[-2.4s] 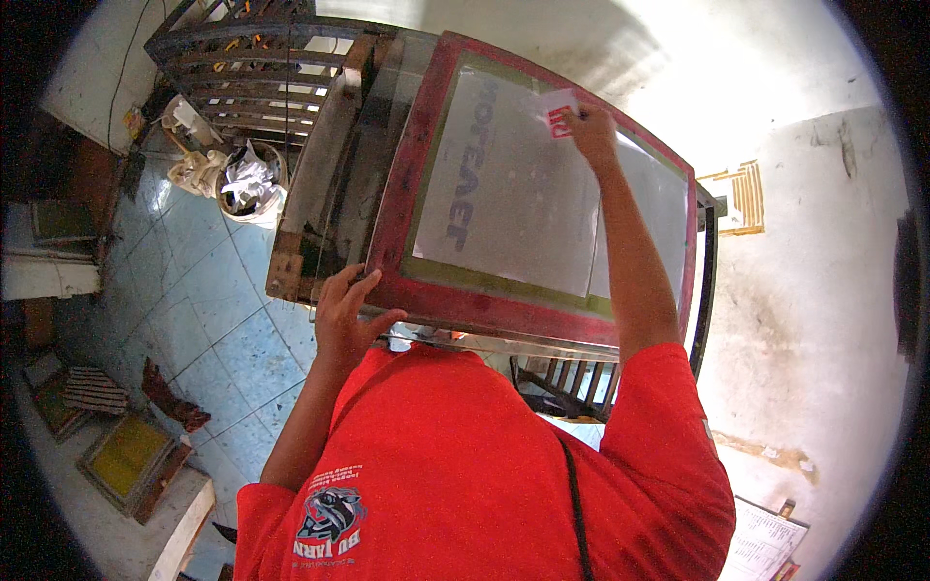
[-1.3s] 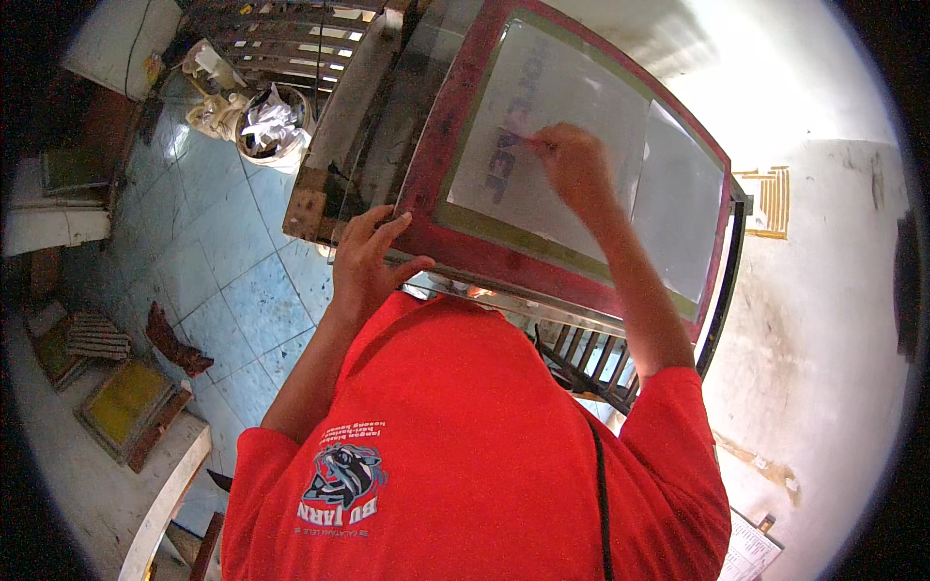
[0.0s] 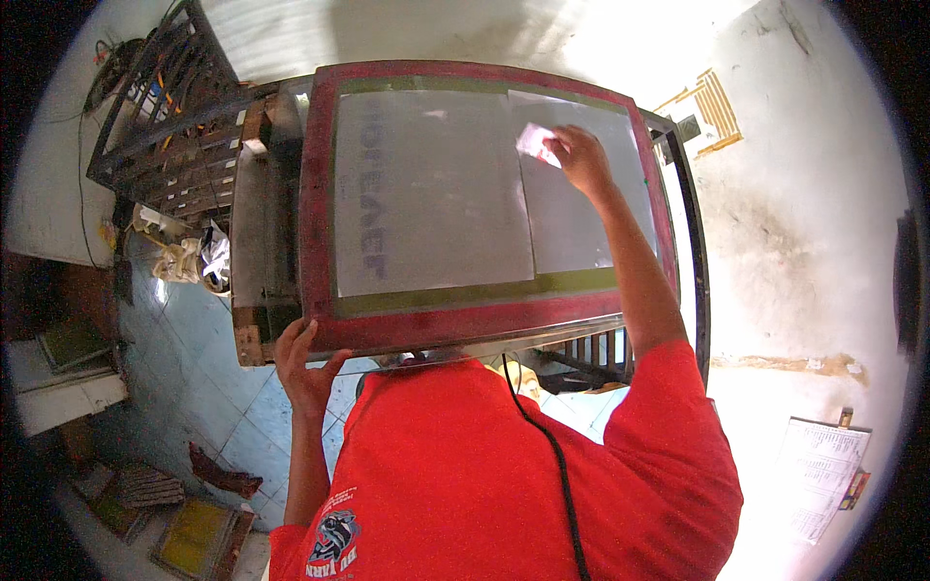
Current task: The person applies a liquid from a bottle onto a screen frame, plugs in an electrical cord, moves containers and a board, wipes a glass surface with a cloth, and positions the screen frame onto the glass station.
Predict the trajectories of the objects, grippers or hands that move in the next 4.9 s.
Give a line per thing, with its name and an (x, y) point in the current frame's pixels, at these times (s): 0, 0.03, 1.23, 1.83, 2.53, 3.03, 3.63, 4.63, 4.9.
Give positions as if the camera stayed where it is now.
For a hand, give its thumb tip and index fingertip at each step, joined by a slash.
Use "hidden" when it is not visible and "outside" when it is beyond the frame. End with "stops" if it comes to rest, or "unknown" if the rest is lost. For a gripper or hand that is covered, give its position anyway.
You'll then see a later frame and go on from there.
small red and white card: (538, 142) (539, 134) (553, 180) (586, 107) (567, 106) (548, 103) (521, 109) (436, 94) (410, 116)
right hand: (550, 142)/(553, 137) (551, 134)/(554, 130) (571, 175)/(568, 168) (587, 106)/(594, 107) (562, 102)/(564, 109) (547, 101)/(551, 105) (522, 104)/(530, 110) (430, 96)/(439, 100) (421, 115)/(424, 111)

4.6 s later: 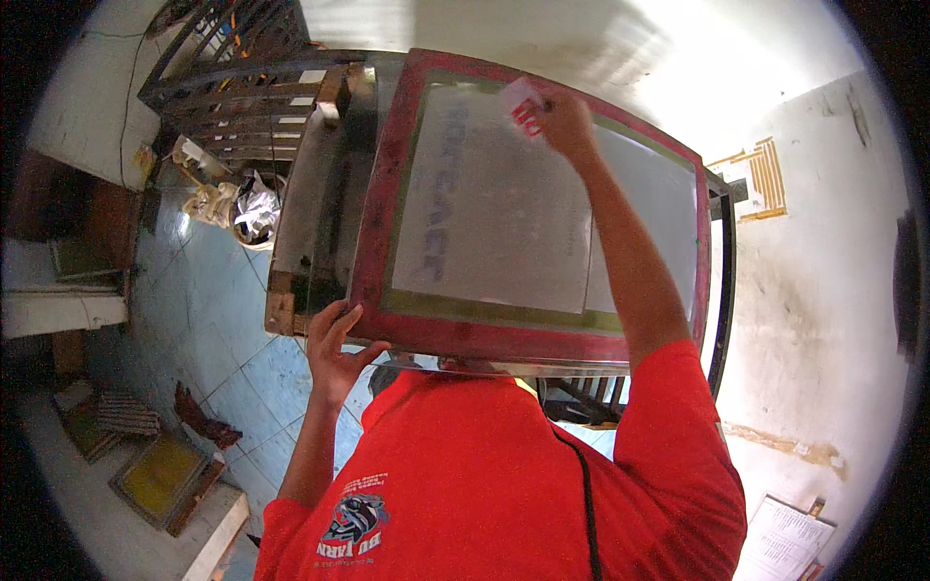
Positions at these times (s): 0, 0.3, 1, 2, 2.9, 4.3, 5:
small red and white card: (525, 107) (494, 122) (433, 200) (429, 221) (459, 91) (451, 191) (464, 234)
right hand: (520, 108)/(526, 114) (506, 124)/(509, 121) (456, 208)/(455, 204) (454, 209)/(453, 206) (459, 97)/(472, 100) (467, 204)/(476, 206) (471, 247)/(485, 248)

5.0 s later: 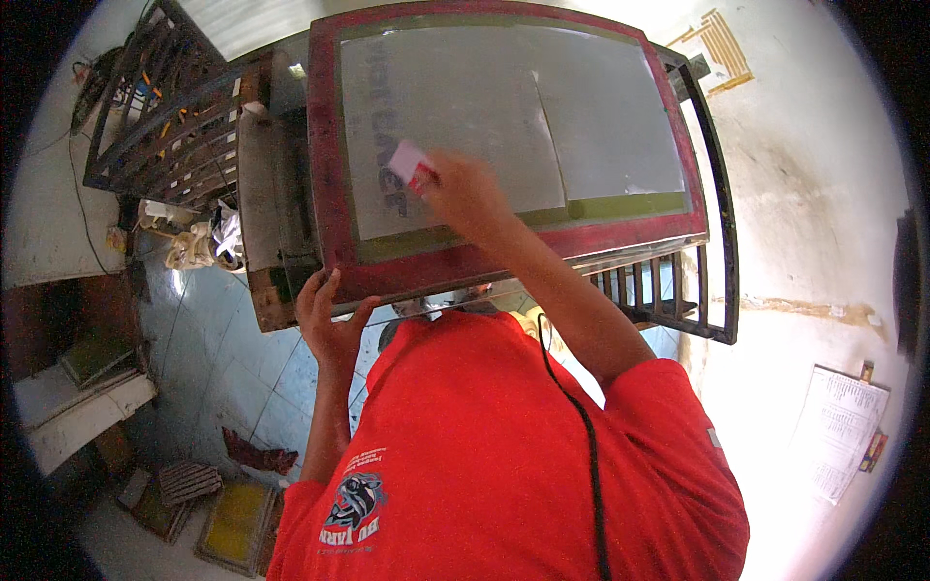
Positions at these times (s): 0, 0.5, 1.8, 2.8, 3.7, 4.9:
small red and white card: (413, 167) (522, 141) (587, 414) (528, 342) (538, 407) (438, 487)
green plastic bottle: hidden hidden hidden (390, 490) (390, 490) (399, 580)
left hand: (374, 301)/(338, 273) (374, 298)/(337, 271) (359, 366)/(351, 365) (448, 507)/(452, 508) (403, 488)/(396, 495) outside
right hand: (423, 176)/(439, 173) (530, 136)/(539, 142) (591, 415)/(586, 414) (530, 351)/(531, 343) (538, 406)/(541, 411) (443, 486)/(425, 480)

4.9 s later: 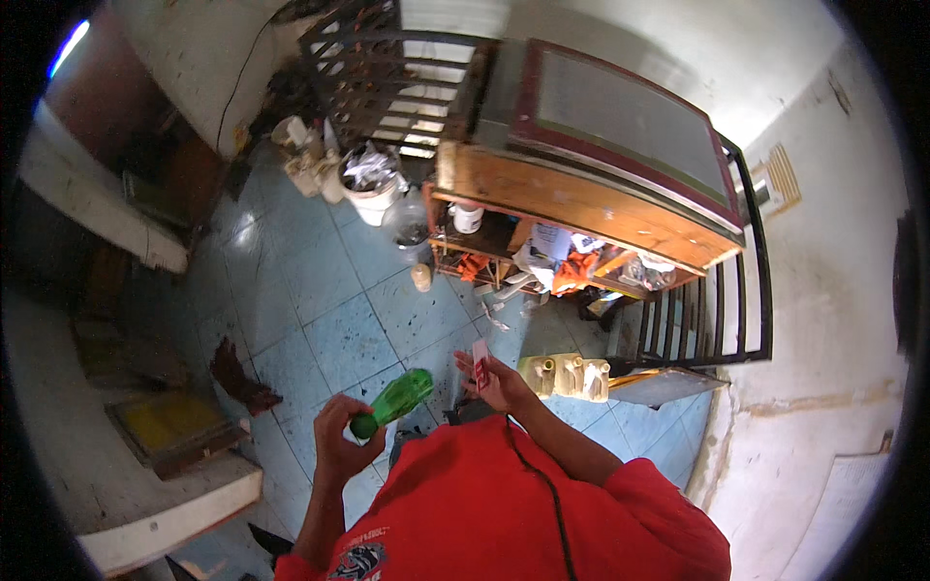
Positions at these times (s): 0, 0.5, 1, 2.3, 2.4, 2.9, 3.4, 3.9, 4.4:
small red and white card: (481, 365) (602, 305) (654, 221) (745, 225) (733, 213) (634, 134) (633, 94) (631, 97) (635, 141)
green plastic bottle: (394, 401) (581, 299) (550, 117) (606, 109) (603, 101) (493, 73) (450, 107) (460, 110) (458, 105)
left hand: (379, 427)/(368, 415) (580, 310)/(576, 282) (550, 147)/(545, 123) (592, 105)/(591, 92) (592, 101)/(588, 89) (509, 83)/(494, 67) (469, 111)/(441, 101) (481, 115)/(453, 105) (477, 110)/(452, 101)
right hand: (490, 359)/(471, 354) (608, 305)/(579, 290) (671, 236)/(665, 229) (750, 225)/(742, 219) (736, 214)/(731, 211) (645, 134)/(646, 135) (639, 91)/(640, 92) (639, 97)/(640, 98) (642, 132)/(644, 132)

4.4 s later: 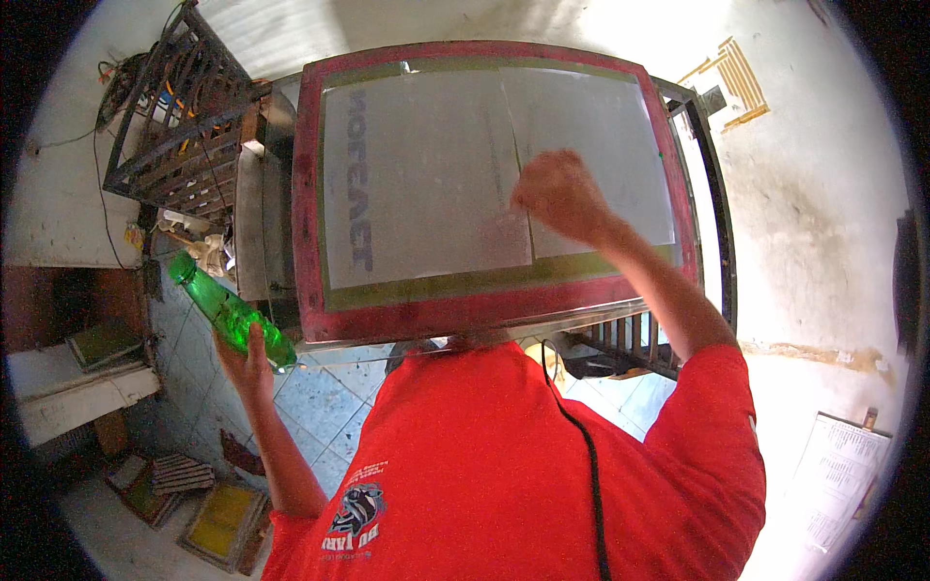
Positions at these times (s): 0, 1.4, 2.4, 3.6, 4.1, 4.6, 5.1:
small red and white card: (509, 218) (598, 206) (670, 196) (553, 128) (555, 138) (634, 127) (553, 73)
green plastic bottle: (234, 314) (225, 300) (222, 308) (219, 315) (221, 317) (220, 329) (226, 343)
left hand: (252, 324)/(225, 312) (239, 312)/(212, 297) (236, 314)/(210, 305) (233, 320)/(202, 312) (235, 323)/(207, 315) (237, 332)/(207, 326) (242, 346)/(205, 346)
right hand: (520, 194)/(526, 188) (596, 208)/(605, 215) (667, 194)/(672, 199) (557, 142)/(563, 147) (569, 148)/(576, 152) (649, 131)/(651, 130) (571, 71)/(566, 68)

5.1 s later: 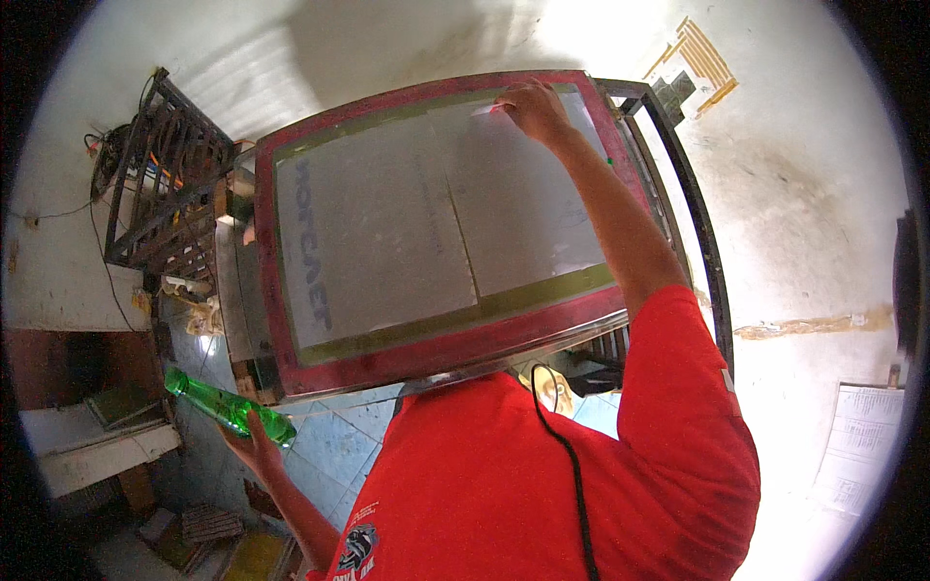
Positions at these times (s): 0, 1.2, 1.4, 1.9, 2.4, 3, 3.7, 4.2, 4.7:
small red and white card: (491, 110) (321, 267) (317, 175) (312, 166) (398, 263) (406, 334) (423, 230) (481, 306) (518, 346)
green plastic bottle: (232, 410) (241, 416) (241, 430) (236, 442) (232, 433) (232, 421) (221, 417) (210, 417) (220, 397)
left hand: (246, 411)/(215, 413) (263, 431)/(242, 419) (260, 443)/(242, 433) (256, 453)/(235, 442) (250, 445)/(225, 431) (252, 433)/(223, 416) (243, 426)/(217, 410) (234, 413)/(213, 404) (244, 396)/(220, 384)
right hand: (509, 105)/(504, 102) (339, 256)/(338, 253) (327, 166)/(329, 163) (326, 157)/(328, 155) (397, 257)/(398, 254) (426, 330)/(425, 325) (450, 227)/(453, 224) (486, 311)/(491, 301) (522, 355)/(532, 352)

